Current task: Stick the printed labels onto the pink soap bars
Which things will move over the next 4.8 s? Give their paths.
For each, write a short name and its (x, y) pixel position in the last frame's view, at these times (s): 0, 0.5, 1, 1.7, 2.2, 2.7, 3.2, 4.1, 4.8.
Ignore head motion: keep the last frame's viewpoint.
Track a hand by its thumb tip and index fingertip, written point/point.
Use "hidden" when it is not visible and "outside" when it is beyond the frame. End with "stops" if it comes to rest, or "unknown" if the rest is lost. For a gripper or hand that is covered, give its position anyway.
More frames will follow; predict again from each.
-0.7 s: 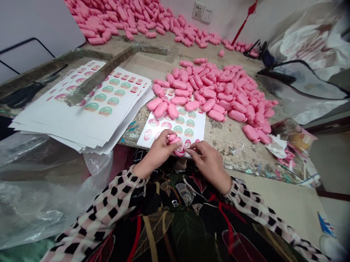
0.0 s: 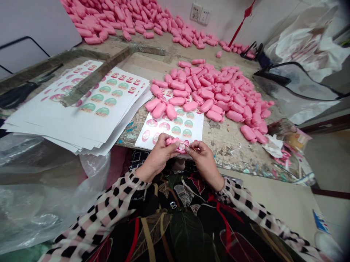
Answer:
pink soap bar: (177, 145) (181, 145) (179, 139) (178, 138) (178, 137) (180, 139) (184, 144) (183, 147) (183, 146)
pink oval label: (182, 146) (186, 147) (184, 142) (182, 141) (182, 141) (186, 143) (188, 148) (188, 152) (191, 153)
small metal tweezers: (196, 149) (196, 146) (193, 144) hidden hidden hidden hidden (201, 150) (203, 150)
left hand: (180, 143)/(173, 141) (185, 147)/(184, 143) (181, 143)/(181, 135) (180, 140)/(179, 135) (179, 140)/(177, 134) (181, 141)/(180, 135) (185, 146)/(184, 142) (187, 148)/(186, 145) (186, 148)/(186, 143)
right hand: (187, 148)/(191, 149) (196, 148)/(193, 147) (194, 147)/(190, 146) (189, 143)/(189, 140) (190, 143)/(190, 149) (192, 143)/(193, 148) (192, 145)/(196, 153) (192, 152)/(197, 159) (193, 153)/(198, 159)

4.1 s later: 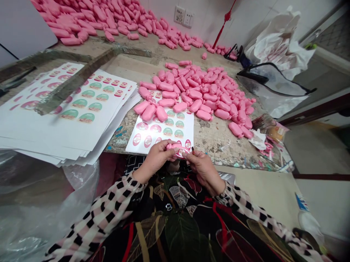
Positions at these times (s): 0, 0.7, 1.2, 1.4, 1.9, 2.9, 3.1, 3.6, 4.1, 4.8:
left hand: (179, 149)/(178, 145) (178, 149)/(178, 144) (179, 150)/(180, 145) (180, 150)/(180, 145) (179, 151)/(180, 146) (172, 143)/(169, 143) (173, 144)/(170, 145) (177, 149)/(174, 143) (178, 151)/(173, 143) (180, 156)/(175, 146)
right hand: (184, 152)/(189, 158) (186, 153)/(190, 158) (186, 155)/(190, 160) (185, 156)/(190, 160) (184, 157)/(189, 161) (188, 150)/(189, 155) (188, 149)/(189, 153) (193, 145)/(192, 146) (194, 147)/(193, 143) (185, 147)/(189, 150)

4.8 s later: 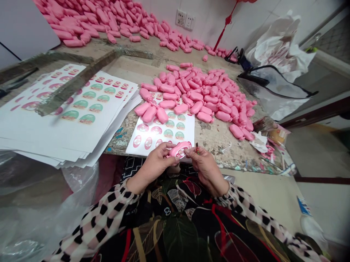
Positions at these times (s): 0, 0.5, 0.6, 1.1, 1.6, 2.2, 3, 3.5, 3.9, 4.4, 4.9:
pink soap bar: (180, 151) (178, 152) (178, 152) (179, 152) (179, 152) (181, 154) (182, 156) (182, 159) (184, 157) (181, 156) (185, 155)
left hand: (180, 158)/(176, 148) (180, 163)/(183, 152) (180, 163)/(183, 152) (180, 162)/(182, 147) (181, 161)/(181, 147) (182, 162)/(184, 150) (182, 164)/(185, 151) (183, 167)/(185, 154) (181, 162)/(186, 155) (184, 154)/(184, 152) (180, 150)/(183, 151)
right hand: (186, 149)/(190, 153) (185, 150)/(188, 153) (185, 150)/(188, 153) (187, 151)/(189, 154) (192, 148)/(191, 149) (189, 150)/(191, 152) (189, 152)/(191, 154) (189, 154)/(196, 153) (191, 147)/(191, 153) (186, 150)/(187, 153) (181, 156)/(185, 149)

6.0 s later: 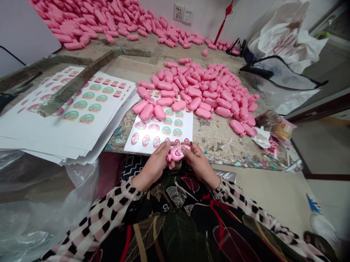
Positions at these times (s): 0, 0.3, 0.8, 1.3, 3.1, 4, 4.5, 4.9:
pink soap bar: (160, 113) (160, 113) (160, 113) (160, 113) (160, 113) (173, 142) (156, 152) (185, 157)
small metal tweezers: hidden hidden hidden hidden (165, 110) (181, 131) (192, 144) (193, 140)
left hand: (170, 143)/(178, 144) (172, 143)/(179, 144) (175, 146)/(178, 145) (174, 143)/(175, 141) (35, 183)/(27, 168) (172, 140)/(177, 135) (168, 147)/(166, 142) (186, 159)/(191, 149)
right hand: (184, 148)/(182, 146) (186, 148)/(184, 145) (189, 145)/(189, 145) (192, 143)/(188, 147) (160, 113)/(164, 109) (175, 144)/(180, 141) (195, 144)/(191, 147) (194, 139)/(194, 141)

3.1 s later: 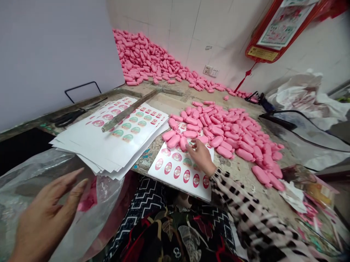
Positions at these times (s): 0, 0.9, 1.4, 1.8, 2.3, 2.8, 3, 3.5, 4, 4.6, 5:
pink soap bar: (184, 143) (194, 175) (176, 182) (203, 195) (203, 200) (204, 200) (204, 200) (204, 198) (202, 189) (207, 192) (206, 191)
pink oval label: (206, 182) (206, 182) (206, 182) (206, 182) (206, 182) (206, 182) (206, 182) (208, 181) (226, 182) (220, 202) (217, 201)
small metal tweezers: (192, 143) (206, 167) (216, 184) (214, 178) (214, 178) (214, 179) (213, 179) (213, 180) hidden hidden hidden
left hand: (84, 188)/(84, 172) (200, 176)/(203, 171) (194, 181)/(191, 176) (208, 200)/(212, 189) (203, 202)/(210, 188) (203, 202)/(210, 189) (202, 202)/(211, 189) (205, 203)/(213, 188) (217, 200)/(214, 187) (207, 176)/(219, 183) (207, 176)/(218, 182)
right hand: (188, 145)/(191, 142) (203, 181)/(206, 178) (220, 185)/(213, 186) (216, 178)/(215, 179) (214, 178)/(214, 180) (215, 179)/(214, 180) (215, 179)/(213, 181) (211, 179)/(214, 182) (230, 181)/(232, 183) (225, 200)/(228, 203) (222, 199)/(224, 201)

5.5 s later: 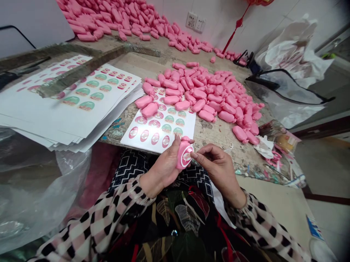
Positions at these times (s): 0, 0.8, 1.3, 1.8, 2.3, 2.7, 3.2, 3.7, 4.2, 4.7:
pink soap bar: (184, 154) (184, 154) (184, 154) (182, 155) (180, 151) (174, 146) hidden hidden hidden hidden
pink oval label: (186, 156) (185, 157) (185, 157) (182, 158) (180, 153) (175, 147) hidden hidden hidden hidden
pink soap bar: (182, 106) (182, 106) (182, 106) (182, 106) (182, 106) (182, 106) (182, 106) (178, 102) (160, 152) (166, 149)
small metal tweezers: hidden hidden hidden hidden hidden hidden (186, 117) (185, 125) (185, 133) (184, 141)
left hand: (177, 135)/(193, 142) (177, 136)/(193, 143) (177, 136)/(193, 143) (177, 137)/(191, 143) (179, 131)/(189, 151) (180, 157)/(182, 142) unknown
right hand: (195, 155)/(199, 157) (192, 157)/(195, 158) (192, 157)/(195, 157) (192, 156)/(193, 158) (188, 140)/(187, 139) (181, 135)/(182, 134) (182, 119)/(180, 117) (177, 110)/(177, 104) (177, 158)/(163, 146) (186, 142)/(185, 143)

